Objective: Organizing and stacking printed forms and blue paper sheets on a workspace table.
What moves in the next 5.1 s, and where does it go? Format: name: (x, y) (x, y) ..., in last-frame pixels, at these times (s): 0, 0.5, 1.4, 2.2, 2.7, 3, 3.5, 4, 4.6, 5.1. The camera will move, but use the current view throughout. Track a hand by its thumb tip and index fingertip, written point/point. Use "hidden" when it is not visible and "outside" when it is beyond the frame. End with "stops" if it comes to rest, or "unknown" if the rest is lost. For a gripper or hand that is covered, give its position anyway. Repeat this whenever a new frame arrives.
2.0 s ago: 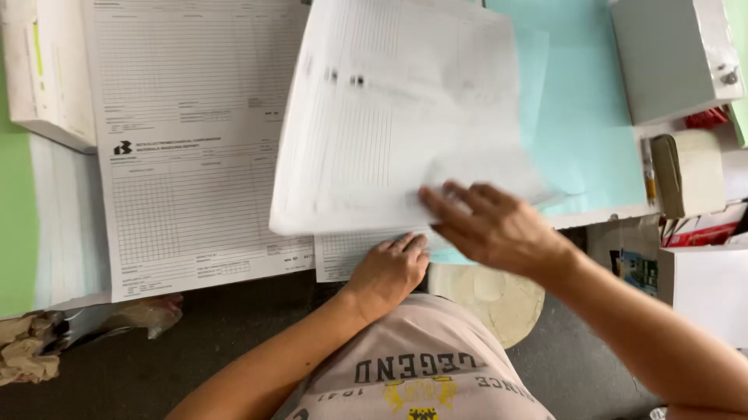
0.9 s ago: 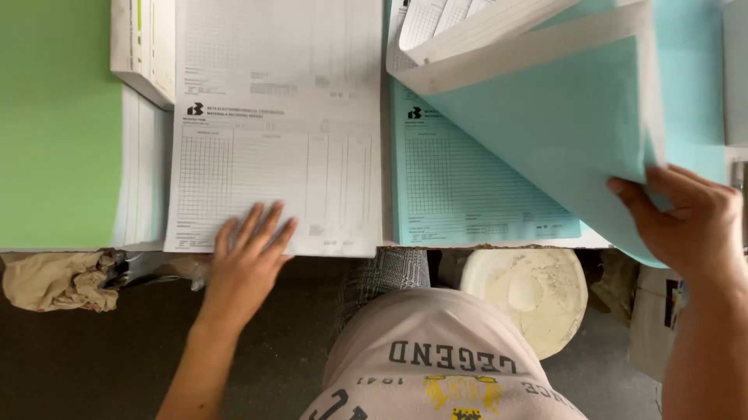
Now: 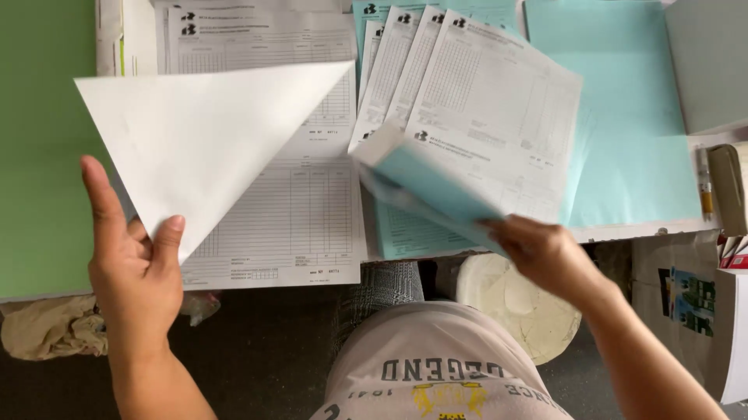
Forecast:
bundle of white and blue forms: (479, 134) (470, 121) (453, 95) (454, 108) (518, 103) (489, 104) (437, 106) (444, 87) (556, 85) (574, 68)
white printed form: (222, 134) (380, 126) (373, 225) hidden hidden hidden hidden hidden hidden hidden
white printed form: (286, 204) (286, 204) (286, 204) (251, 152) (240, 144) (320, 128) (376, 226) (367, 203) hidden hidden
white printed form: hidden hidden hidden hidden (252, 125) (252, 125) (252, 125) (252, 125) (263, 138) (273, 145)
left hand: (179, 212)/(130, 168) (430, 233)/(444, 212) (464, 234)/(458, 233) (277, 278)/(262, 271) (194, 217)/(188, 202) (409, 193)/(416, 150) (449, 218)/(451, 209) (461, 203)/(457, 201) (284, 268)/(279, 261) (239, 223)/(227, 209)

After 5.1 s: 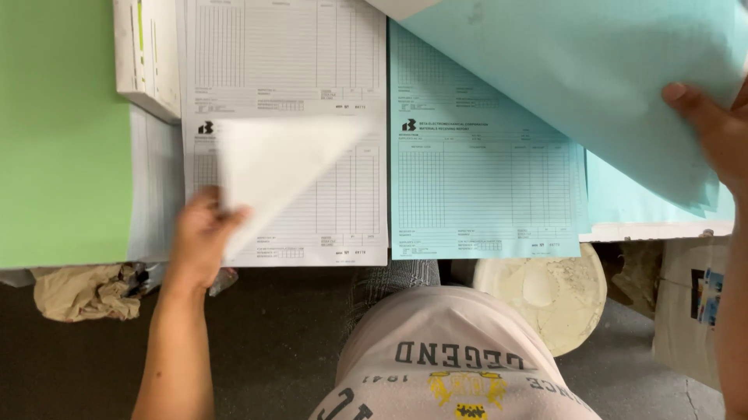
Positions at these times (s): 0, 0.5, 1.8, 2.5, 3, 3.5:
bundle of white and blue forms: (624, 66) (705, 27) (487, 92) (474, 93) (472, 93) (497, 86)
white printed form: (286, 134) (405, 119) (395, 237) (396, 217) hidden hidden
left hand: (248, 214)/(237, 199) (444, 225)/(462, 200) (495, 243)/(470, 232) (492, 237)/(476, 230) (484, 208)/(492, 197) (428, 272)/(456, 227)

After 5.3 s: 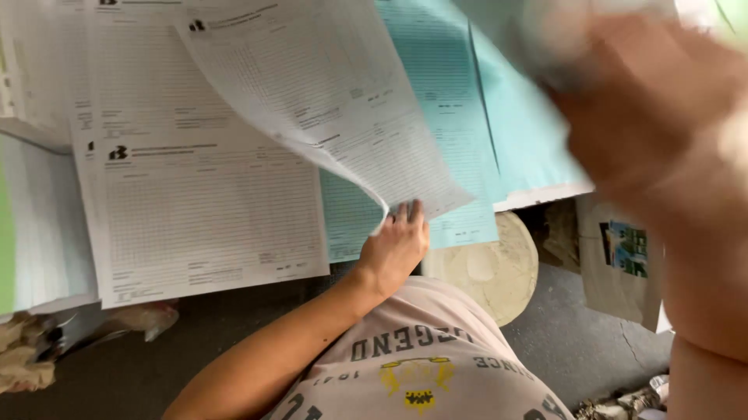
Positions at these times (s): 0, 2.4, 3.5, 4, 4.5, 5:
bundle of white and blue forms: (526, 35) (531, 74) (386, 90) (384, 65) (486, 134) (377, 177)
white printed form: (199, 169) (326, 134) (328, 212) hidden hidden hidden
left hand: (401, 233)/(412, 211) (420, 212)/(428, 187) (442, 211)/(440, 212) (483, 158)/(494, 145) (216, 145)/(121, 125) (254, 159)/(250, 126)
right hand: (517, 124)/(514, 21) (504, 112)/(505, 25) (469, 158)/(430, 169) (490, 181)/(478, 132) (659, 52)/outside (481, 124)/(486, 112)

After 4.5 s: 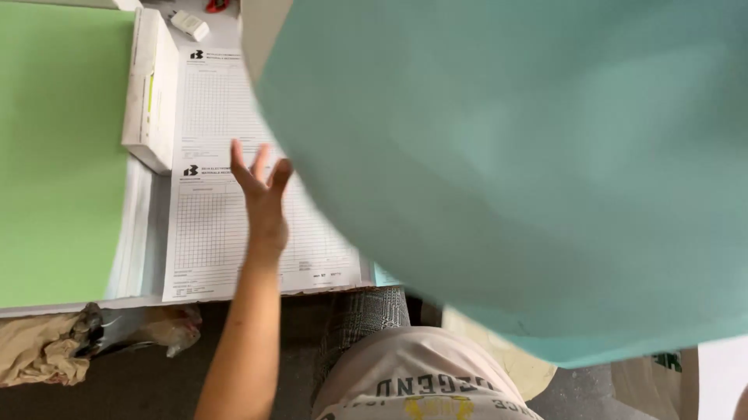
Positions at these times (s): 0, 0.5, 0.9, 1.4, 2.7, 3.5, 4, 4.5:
bundle of white and blue forms: (514, 175) (413, 207) (442, 154) (413, 202) (500, 193) (458, 195) (436, 255) (431, 235)
left hand: (289, 162)/(215, 143) (314, 179)/(311, 154) (266, 140)/(243, 69) (304, 176)/(295, 154) (295, 247)/(255, 214) (251, 234)/(237, 218) (270, 244)/(254, 240) (258, 237)/(229, 227)
right hand: (663, 116)/(690, 37) (508, 170)/(513, 161) (629, 141)/(649, 121) (516, 180)/(522, 172) (594, 244)/(626, 220) (601, 236)/(612, 233) (584, 251)/(593, 237) (584, 249)/(589, 237)

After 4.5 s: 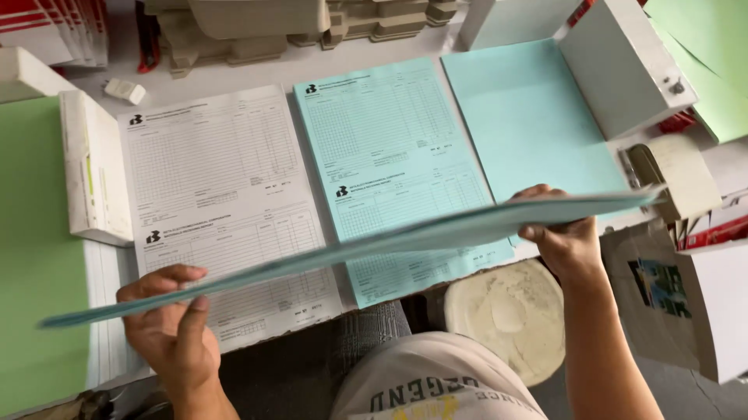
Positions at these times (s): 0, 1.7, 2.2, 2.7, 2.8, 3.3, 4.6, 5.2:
bundle of white and blue forms: (368, 247) (343, 233) (394, 280) (345, 259) (389, 208) (540, 146) (534, 145) (534, 145)
small grey lump: (677, 87) (677, 87) (677, 87) (677, 87) (677, 87) (677, 87) (691, 97) (450, 198)
right hand: (519, 224)/(524, 210) (485, 243)/(491, 215) (474, 267)/(475, 247) (500, 249)/(489, 237) (513, 254)/(509, 246) (580, 236)/(581, 233) (686, 107)/(689, 103) (430, 243)/(436, 234)

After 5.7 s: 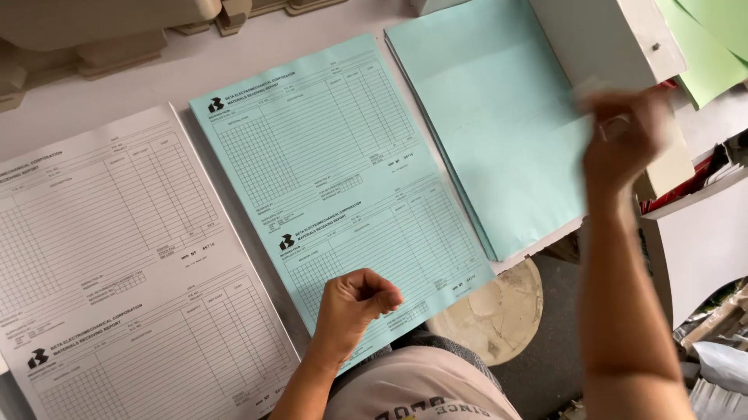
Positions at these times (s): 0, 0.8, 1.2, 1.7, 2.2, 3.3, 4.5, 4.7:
white printed form: (123, 303) (123, 303) (123, 303) (123, 303) (116, 307) (312, 196) (289, 155) (306, 226)
white printed form: hidden hidden hidden hidden hidden (133, 301) (304, 216) (322, 339)
blue printed form: (341, 204) (341, 204) (341, 204) (341, 204) (341, 204) (341, 204) (283, 146) hidden
small grey lump: (596, 103) (596, 127) (596, 156) stops
left hand: (399, 293)/(394, 294) (378, 318)/(376, 329) (266, 399)/(261, 390) outside outside (201, 418)/(196, 414) (369, 317)/(372, 305) (383, 324)/(382, 315)
right hand: (602, 107)/(600, 105) (480, 201)/(475, 202) outside/(271, 403) (234, 399)/(235, 374) outside/(201, 415) (409, 314)/(409, 283) (381, 230)/(348, 212) (362, 331)/(334, 320)

